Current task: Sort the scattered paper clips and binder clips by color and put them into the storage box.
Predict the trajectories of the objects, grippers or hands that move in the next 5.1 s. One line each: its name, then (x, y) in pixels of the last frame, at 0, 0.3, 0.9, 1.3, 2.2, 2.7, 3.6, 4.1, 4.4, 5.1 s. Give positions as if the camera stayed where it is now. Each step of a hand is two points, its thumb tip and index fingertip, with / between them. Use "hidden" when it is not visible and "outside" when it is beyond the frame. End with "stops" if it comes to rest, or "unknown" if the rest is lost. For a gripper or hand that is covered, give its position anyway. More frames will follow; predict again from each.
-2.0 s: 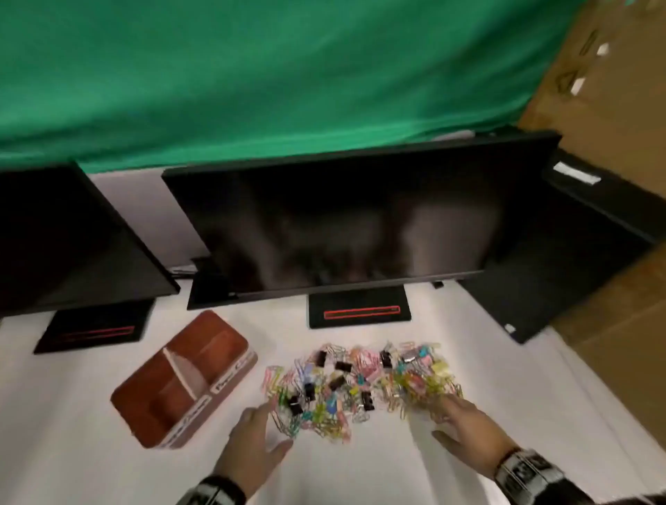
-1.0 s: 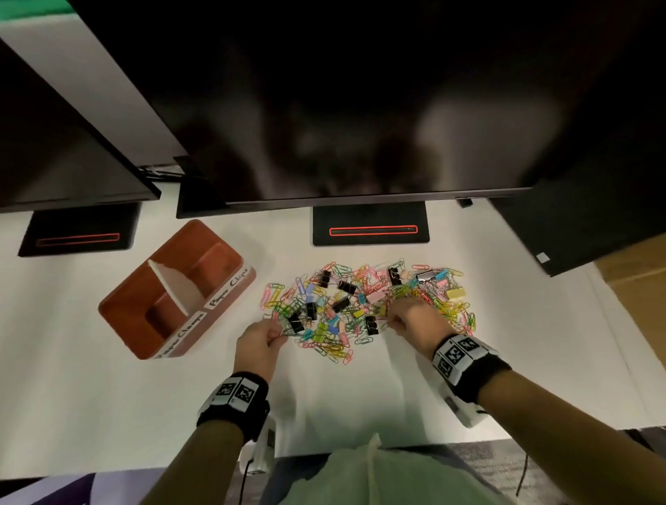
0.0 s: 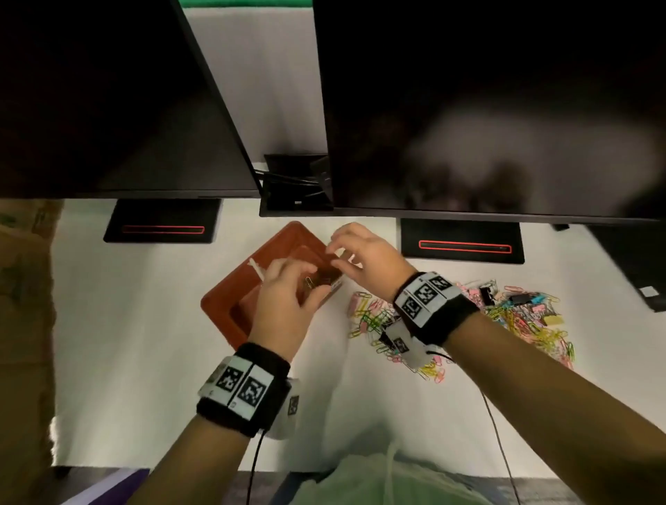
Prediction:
yellow and green paper clips: hidden hidden hidden hidden (368, 319) (373, 314) (320, 250) (306, 268) (306, 268) hidden
left hand: (327, 287)/(317, 266) (356, 340)/(358, 294) (355, 327)/(362, 315) (350, 329)/(357, 322) (356, 312)/(358, 285) (364, 319)/(367, 307) (306, 263)/(307, 260) (345, 328)/(353, 313) (341, 330)/(345, 326) (364, 331)/(362, 332)
right hand: (333, 265)/(328, 256) (378, 309)/(369, 277) (386, 314)/(381, 308) (389, 312)/(386, 310) (374, 290)/(373, 274) (392, 315)/(385, 313) (340, 248)/(338, 246) (380, 298)/(376, 288) (369, 309)/(366, 303) (413, 277)/(414, 278)

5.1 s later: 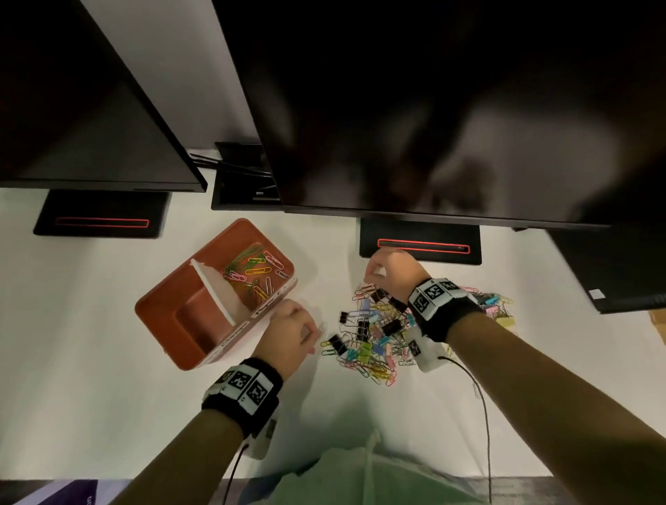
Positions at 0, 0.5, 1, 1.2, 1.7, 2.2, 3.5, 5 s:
small black binder clip: (344, 317) (344, 317) (344, 317) (344, 317) (341, 316) (338, 315) (315, 304) (315, 304)
left hand: (315, 334)/(313, 335) (329, 344)/(328, 346) (328, 334)/(328, 334) (324, 328)/(325, 329) (256, 276)/(246, 258) (335, 329)/(335, 312) (331, 348)/(326, 346) (363, 361)/(367, 348)
right hand: (368, 278)/(370, 278) (368, 299)/(354, 290) (361, 300)/(356, 303) (356, 291)/(352, 291) (271, 257)/(269, 250) (351, 316)/(338, 302) (327, 275)/(326, 269) (393, 296)/(389, 293)

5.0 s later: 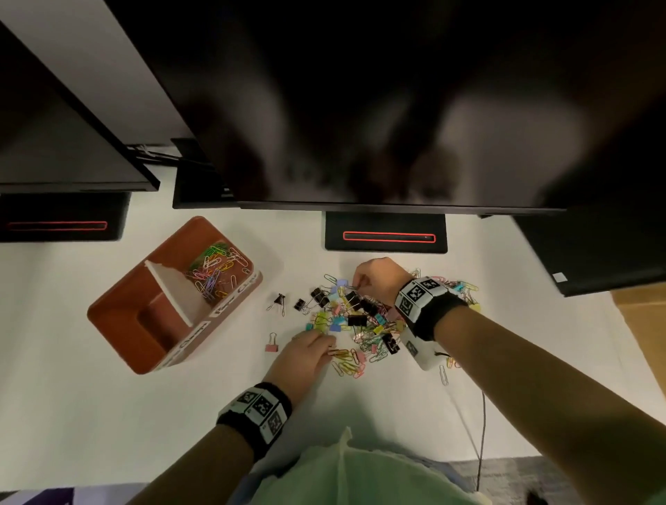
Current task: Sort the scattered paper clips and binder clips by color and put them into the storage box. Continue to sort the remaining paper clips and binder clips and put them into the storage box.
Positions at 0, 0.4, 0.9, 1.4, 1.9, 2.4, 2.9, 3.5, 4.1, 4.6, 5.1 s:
bunch of colored paper clips: hidden hidden hidden hidden hidden (334, 363) (369, 333) (367, 348) (366, 361) (360, 361) (355, 361)
left hand: (329, 355)/(334, 341) (328, 369)/(326, 364) (288, 327)/(291, 327) (222, 303)/(219, 284) (315, 375)/(316, 346) (308, 359)/(308, 358) (329, 375)/(335, 363) (338, 366)/(340, 359) (340, 349)/(338, 348) (332, 353)/(333, 352) (318, 346)/(319, 347)
right hand: (359, 289)/(356, 286) (364, 282)/(361, 283) (303, 266)/(301, 264) (240, 274)/(237, 264) (350, 382)/(335, 352) (342, 359)/(342, 357) (379, 339)/(379, 340) (378, 358)/(370, 354) (371, 366)/(361, 357) (368, 363)/(364, 360) (357, 360)/(360, 357)

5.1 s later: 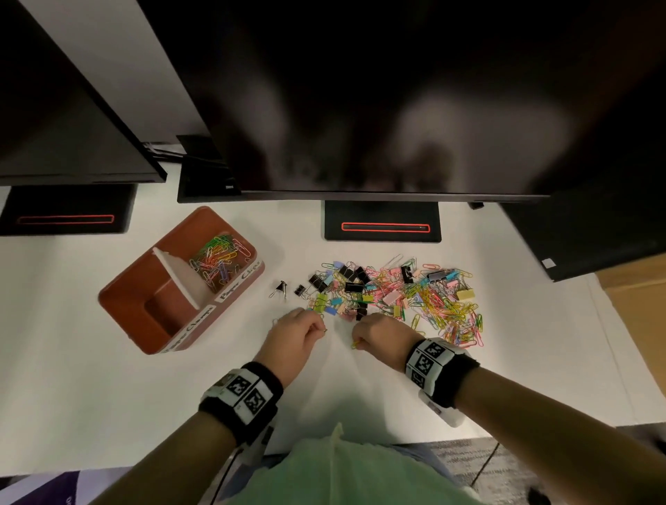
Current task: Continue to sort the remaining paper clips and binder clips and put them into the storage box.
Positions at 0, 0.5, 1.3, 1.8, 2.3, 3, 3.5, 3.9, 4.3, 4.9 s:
black binder clip: (361, 310) (359, 316) (358, 321) (336, 343) stops
black binder clip: (354, 287) (351, 290) (347, 293) (341, 298) (289, 288) (268, 302) stops
bunch of colored paper clips: (355, 345) (200, 244) hidden hidden hidden hidden hidden hidden hidden hidden
left hand: (319, 329)/(320, 329) (172, 247)/(180, 242) (356, 315)/(353, 288) (346, 302)/(346, 283) (296, 294)/(300, 282) (334, 308)/(335, 286) (328, 296)/(329, 284) (320, 300)/(323, 292) (308, 288)/(307, 287) (194, 254)/(188, 239)
right hand: (357, 343)/(360, 341) (198, 256)/(201, 238) (372, 300)/(370, 274) (371, 297)/(369, 267) (371, 290)/(370, 288) (361, 294)/(356, 283) (366, 292)/(361, 287) (375, 278)/(366, 273) (316, 256)/(311, 249) (227, 226)/(219, 220)

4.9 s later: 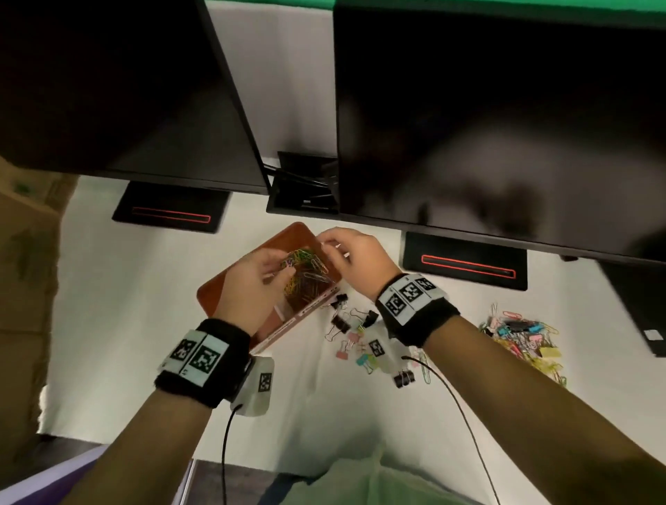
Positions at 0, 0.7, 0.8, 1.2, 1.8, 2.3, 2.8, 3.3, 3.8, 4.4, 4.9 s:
pink paper clips: hidden hidden hidden hidden hidden hidden hidden (461, 319) (446, 305) hidden hidden
small pink binder clip: hidden (394, 366) (394, 366) (394, 366) (394, 366) (405, 376) (417, 387) (429, 398) stops
black binder clip: hidden (436, 299) (437, 300) (443, 301) (452, 304) stops
left hand: (293, 269)/(288, 253) (359, 295)/(370, 272) (356, 297)/(369, 280) (359, 296)/(367, 290) (366, 304)/(368, 300) (428, 374)/(436, 368) (423, 357)/(418, 352) (448, 366)/(442, 357) (434, 343)/(431, 341) (298, 265)/(300, 244) (382, 358)/(386, 344)
right hand: (325, 247)/(317, 239) (429, 300)/(421, 290) (418, 293)/(410, 280) (416, 291)/(405, 289) (428, 282)/(422, 281) (448, 349)/(446, 351) (444, 340)/(440, 337) (468, 323)/(465, 320) (452, 309)/(449, 304) (309, 267)/(307, 248) (426, 365)/(417, 343)

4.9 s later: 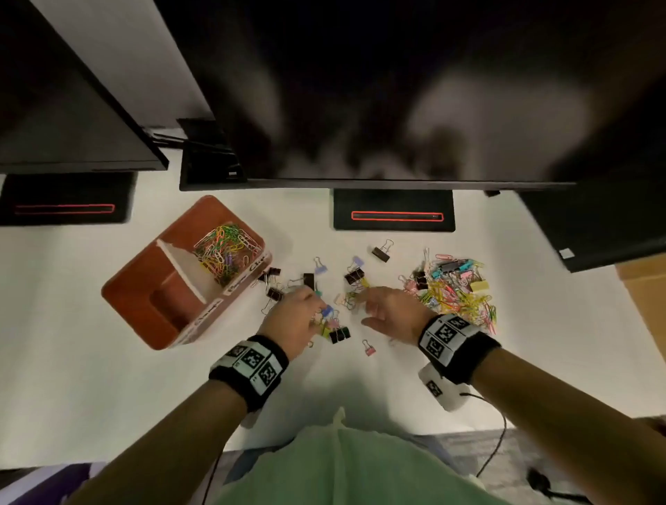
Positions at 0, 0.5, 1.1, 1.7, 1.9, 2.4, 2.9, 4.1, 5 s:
black binder clip: (339, 334) (339, 334) (339, 334) (351, 340) (349, 337) (310, 304) (305, 298) stops
black binder clip: (308, 281) (303, 252) stops
left hand: (321, 322)/(324, 307) (302, 306)/(302, 291) (328, 335)/(334, 325) (343, 346)/(347, 328) (340, 335)/(343, 325) (306, 307)/(305, 292) (341, 325)/(339, 316) (348, 306)/(349, 308) (363, 285)/(362, 283)
right hand: (365, 320)/(355, 300) (348, 318)/(336, 308) (346, 291)/(335, 281) (370, 311)/(365, 311) (375, 307)/(367, 308) (371, 297)/(366, 295) (366, 302)/(366, 302) (391, 297)/(379, 285) (393, 304)/(393, 304)

